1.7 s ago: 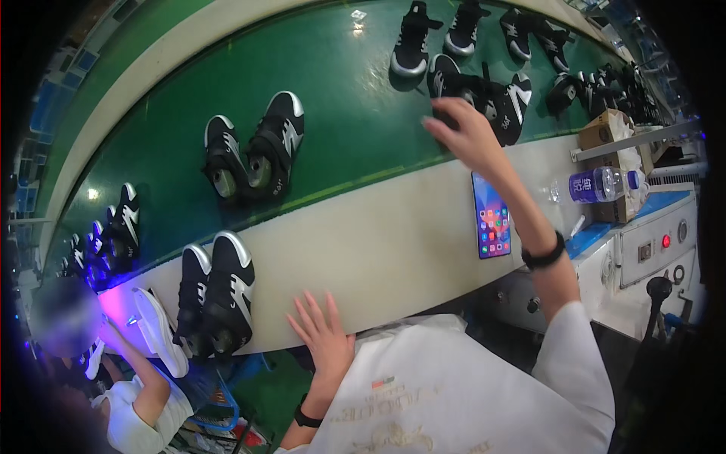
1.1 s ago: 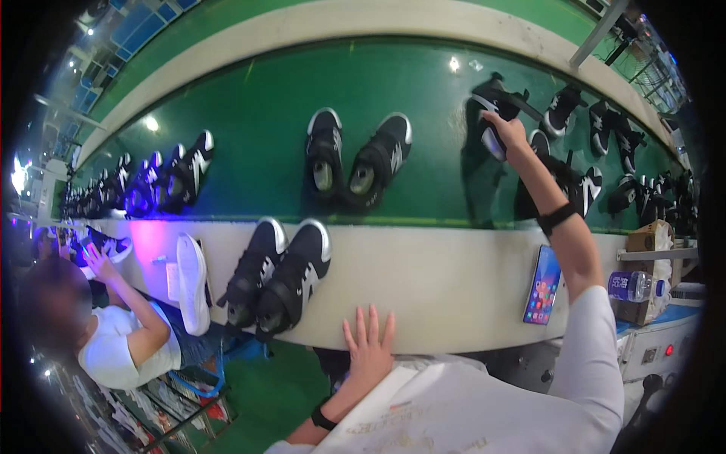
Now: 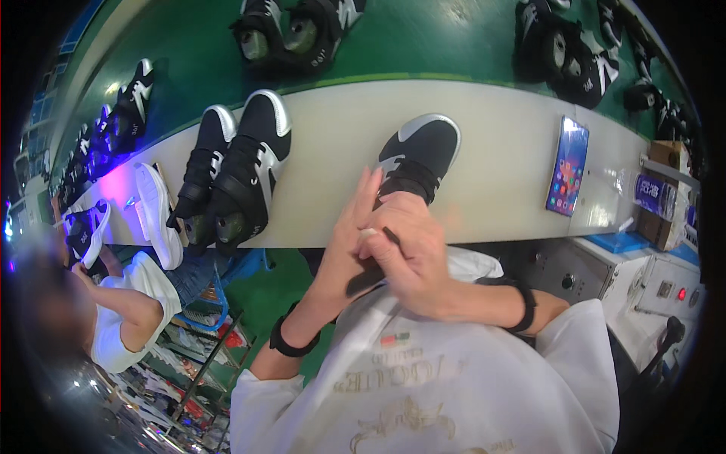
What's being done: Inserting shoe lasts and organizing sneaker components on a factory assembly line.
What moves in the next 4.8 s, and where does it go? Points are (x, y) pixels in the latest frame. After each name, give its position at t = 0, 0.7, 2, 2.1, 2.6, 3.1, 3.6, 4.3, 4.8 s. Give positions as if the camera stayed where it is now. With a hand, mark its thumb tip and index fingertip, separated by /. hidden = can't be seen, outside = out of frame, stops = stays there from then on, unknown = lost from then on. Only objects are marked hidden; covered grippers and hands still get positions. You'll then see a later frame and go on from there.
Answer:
black and silver strap sneaker: (414, 170) (397, 188) (414, 201) (402, 129) (376, 28) (376, 28) (376, 28) hidden hidden
black and silver strap sneaker: (540, 43) (540, 43) (540, 43) (540, 43) (519, 33) (397, 204) (390, 212) (395, 210) (401, 202)
left hand: (401, 246)/(384, 181) (358, 229)/(377, 194) (399, 240)/(392, 235) (394, 174)/(384, 157) (389, 229)/(385, 201) (379, 234)/(381, 189) (370, 207)/(374, 193) (375, 234)/(374, 216) (397, 268)/(381, 207)
right hand: (362, 241)/(368, 240) (409, 244)/(416, 215) (366, 174)/(370, 168) (420, 77)/(427, 70) (521, 39)/(522, 48) (404, 249)/(400, 192) (428, 219)/(401, 190) (431, 230)/(398, 206) (400, 258)/(383, 227)

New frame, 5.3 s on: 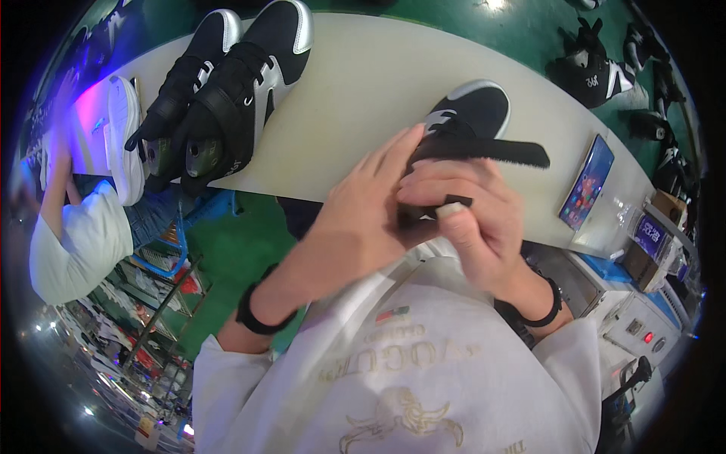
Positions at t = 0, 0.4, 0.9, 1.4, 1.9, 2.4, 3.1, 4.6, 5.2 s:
black and silver strap sneaker: (448, 153) (407, 168) (380, 162) (389, 165) (384, 139) (405, 133) (423, 100) hidden hidden
black and silver strap sneaker: (594, 74) (594, 74) (594, 74) (594, 74) (594, 74) (594, 74) (594, 74) (482, 150) (482, 146)
left hand: (434, 218)/(421, 128) (403, 176)/(421, 128) (397, 265)/(405, 233) (387, 249)/(387, 252) (417, 189)/(422, 160) (417, 123)/(400, 88) (433, 165)/(427, 131) (437, 132)/(428, 89) (448, 211)/(434, 119)
right hand: (426, 218)/(413, 198) (438, 215)/(430, 157) (458, 214)/(413, 146) (433, 194)/(409, 143) (461, 159)/(456, 114) (444, 87)/(433, 88) (458, 228)/(495, 143) (532, 111)/(524, 103) (509, 177)/(463, 190)

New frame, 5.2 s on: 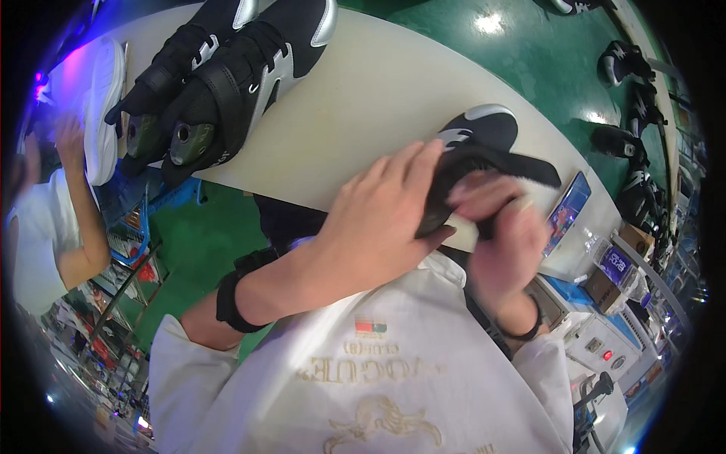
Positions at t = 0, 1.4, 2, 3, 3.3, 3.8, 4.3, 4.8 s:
black and silver strap sneaker: (465, 165) (435, 177) (469, 169) (457, 157) (453, 152) (491, 83) outside outside
black and silver strap sneaker: (597, 25) (597, 25) (597, 25) (597, 25) (597, 25) (597, 25) outside outside
left hand: (435, 229)/(437, 138) (398, 263)/(397, 265) (425, 226)/(450, 194) (423, 134)/(405, 107) (415, 112)/(407, 103) (344, 167)/(355, 159) (338, 167)/(354, 160) (344, 170)/(360, 161)
right hand: (512, 209)/(463, 214) (466, 203)/(446, 145) (517, 182)/(520, 142) (467, 147)/(469, 139) (417, 230)/(425, 203) (477, 110)/(486, 65) outside outside

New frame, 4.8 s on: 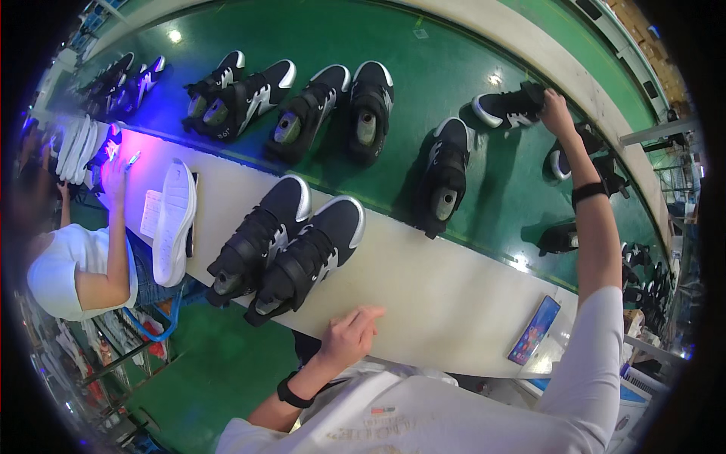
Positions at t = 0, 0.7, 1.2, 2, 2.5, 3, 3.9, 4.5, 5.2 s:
black and silver strap sneaker: (510, 107) (520, 227) (422, 339) (429, 310) (416, 321) (408, 322) (430, 323) (426, 328) (343, 126)
left hand: (366, 318)/(379, 313) (392, 322)/(399, 307) (397, 372)/(399, 320) (426, 344)/(428, 280) (413, 289)/(412, 283) (391, 375)/(401, 371) (393, 340)/(390, 340) (404, 351)/(421, 327) (331, 102)/(320, 95)
right hand: (541, 112)/(541, 97) (537, 247)/(539, 237) (452, 352)/(447, 328) (443, 333)/(427, 301) (437, 341)/(432, 308) (430, 345)/(424, 303) (437, 383)/(431, 358) (389, 193)/(404, 184) (550, 204)/(576, 188)

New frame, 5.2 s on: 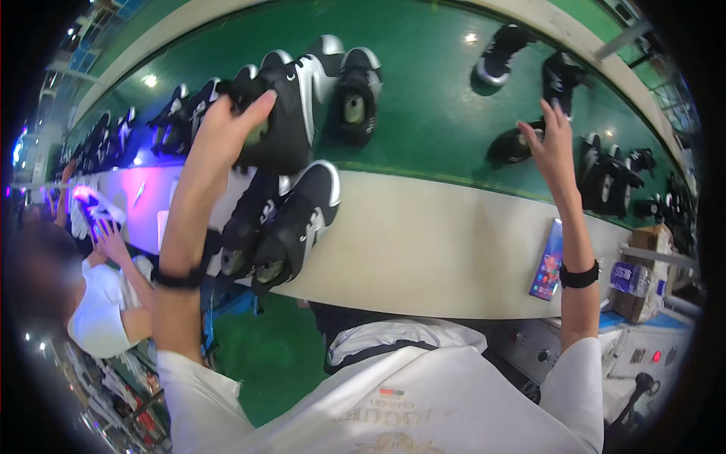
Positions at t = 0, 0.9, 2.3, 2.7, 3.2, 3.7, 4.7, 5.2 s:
black and silver strap sneaker: (286, 108) (282, 130) stops
black and silver strap sneaker: (516, 143) (491, 173) (419, 270) (406, 266) (407, 263) (417, 253) (423, 258) (425, 268)
left hand: (270, 94)/(266, 93) (378, 254)/(383, 207) (400, 261)/(404, 241) (393, 321)/(397, 311) (393, 364)/(406, 353) (405, 291)/(405, 265) (390, 244)/(384, 234) (410, 301)/(403, 283)
right hand: (520, 123)/(541, 100) (524, 155)/(534, 146) (416, 306)/(416, 268) (424, 289)/(408, 249) (417, 281)/(404, 243) (466, 263)/(467, 227) (415, 320)/(406, 291) (417, 345)/(450, 342)

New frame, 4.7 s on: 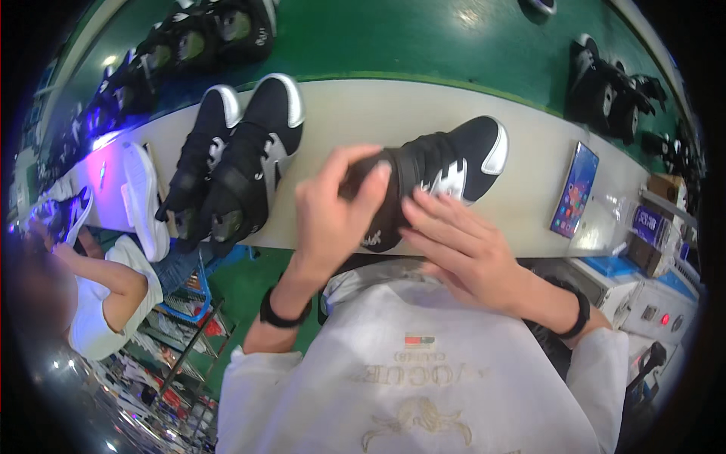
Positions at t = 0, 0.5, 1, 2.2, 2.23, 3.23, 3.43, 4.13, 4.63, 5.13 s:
black and silver strap sneaker: (425, 182) (439, 195) (436, 198) (433, 203) (432, 203) (391, 178) (311, 163) (308, 155) (305, 155) (329, 76)
black and silver strap sneaker: outside outside outside outside outside outside outside outside outside (497, 57)
left hand: (380, 167)/(372, 153) (412, 242)/(402, 221) (408, 241)/(401, 220) (403, 242)/(395, 224) (403, 243)/(395, 224) (252, 205)/(215, 183) (249, 214)/(214, 189) (322, 217)/(292, 195) (324, 213)/(298, 188) (355, 127)/(322, 82)
right hand: (419, 267)/(407, 230) (422, 298)/(463, 294) (416, 283)/(453, 284) (409, 291)/(439, 289) (408, 291)/(437, 289) (379, 249)/(370, 201) (311, 244)/(290, 188) outside outside (519, 111)/(517, 80)

